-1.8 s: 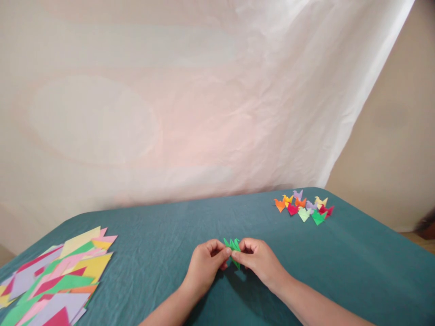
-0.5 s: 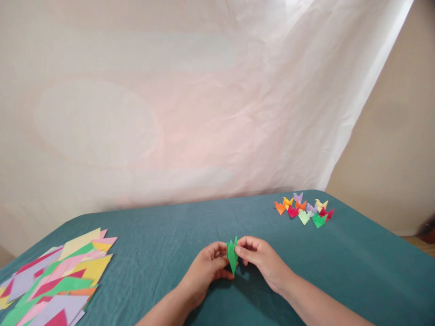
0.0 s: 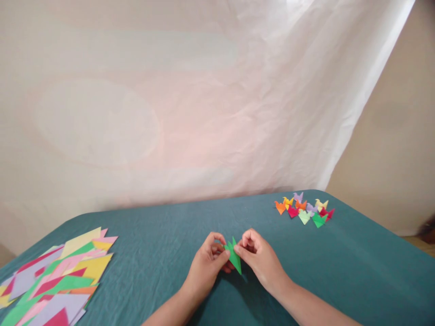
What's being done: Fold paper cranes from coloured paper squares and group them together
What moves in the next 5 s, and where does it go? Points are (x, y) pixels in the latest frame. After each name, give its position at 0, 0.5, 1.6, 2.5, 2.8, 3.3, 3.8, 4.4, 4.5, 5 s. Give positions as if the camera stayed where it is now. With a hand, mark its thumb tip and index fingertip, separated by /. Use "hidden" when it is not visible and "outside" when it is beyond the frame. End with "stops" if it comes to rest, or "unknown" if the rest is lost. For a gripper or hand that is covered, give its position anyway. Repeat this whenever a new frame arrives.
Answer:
green paper crane: (233, 254) (231, 253) (232, 244) stops
left hand: (234, 253)/(227, 248) (232, 253)/(233, 254) (231, 246)/(231, 250) (229, 244)/(230, 252) (229, 244)/(229, 250) (232, 249)/(230, 250) (231, 247)/(228, 253) (233, 251)/(227, 256) stops
right hand: (236, 247)/(246, 248) (235, 253)/(237, 253) (237, 246)/(235, 250) (235, 249)/(235, 254) (234, 249)/(234, 254) (235, 246)/(234, 251) (235, 247)/(234, 253) (234, 250)/(238, 256) stops

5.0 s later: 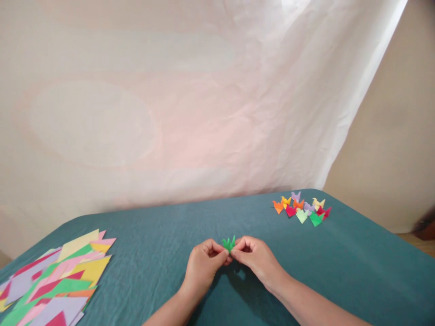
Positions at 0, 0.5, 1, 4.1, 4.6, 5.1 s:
green paper crane: (229, 244) (229, 244) (227, 244) hidden outside outside
left hand: (230, 251)/(225, 256) (229, 252)/(222, 247) (229, 251)/(226, 258) unknown
right hand: (231, 251)/(236, 256) (232, 251)/(240, 248) (232, 251)/(234, 250) (287, 287)/(277, 286) unknown

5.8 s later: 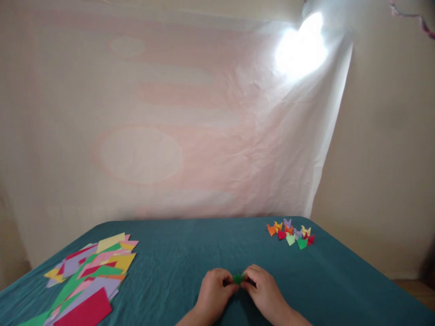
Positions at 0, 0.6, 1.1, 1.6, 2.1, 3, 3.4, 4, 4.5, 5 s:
left hand: (233, 286)/(233, 291) (233, 277)/(236, 273) (230, 281)/(231, 277) (231, 283)/(235, 287) stops
right hand: (246, 284)/(244, 288) (244, 279)/(240, 282) (243, 283)/(241, 282) (239, 288)/(236, 282) (236, 306)/(233, 273) (238, 292)/(236, 275) (238, 302)/(235, 269) (238, 299)/(235, 274) (240, 284)/(241, 285) (239, 282)/(240, 284)

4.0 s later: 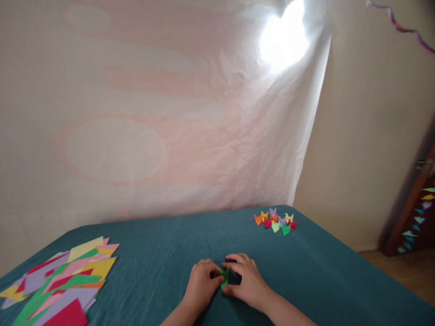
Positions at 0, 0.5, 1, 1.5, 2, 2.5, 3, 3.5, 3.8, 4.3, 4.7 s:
green paper crane: (225, 276) (223, 277) (223, 276) (223, 276) (223, 276) (223, 276) (233, 262) (299, 237) (297, 234) stops
left hand: (220, 277)/(222, 280) (218, 277)/(219, 281) (219, 276)/(219, 281) (218, 275)/(218, 281) (216, 277)/(219, 277) (217, 275)/(217, 279) (221, 278)/(221, 253) unknown
right hand: (225, 292)/(223, 267) (228, 277)/(228, 278) (227, 275)/(228, 277) (228, 275)/(228, 277) (229, 278)/(230, 276) (228, 278)/(230, 276) (241, 261)/(242, 264) (305, 240)/(304, 242) (304, 237)/(304, 240) (305, 236)/(304, 238) (303, 235)/(303, 236)

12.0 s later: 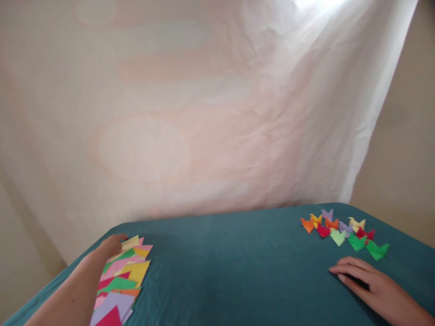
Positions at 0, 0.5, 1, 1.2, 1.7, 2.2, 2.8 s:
pale yellow paper square: hidden hidden (153, 206) (199, 217) (287, 278) (288, 299) (287, 313)
right hand: (341, 280)/(332, 274) (340, 279)/(331, 273) (339, 277)/(331, 273) (341, 276)/(333, 275) (356, 266)/(341, 260) (315, 309)/(301, 310) outside

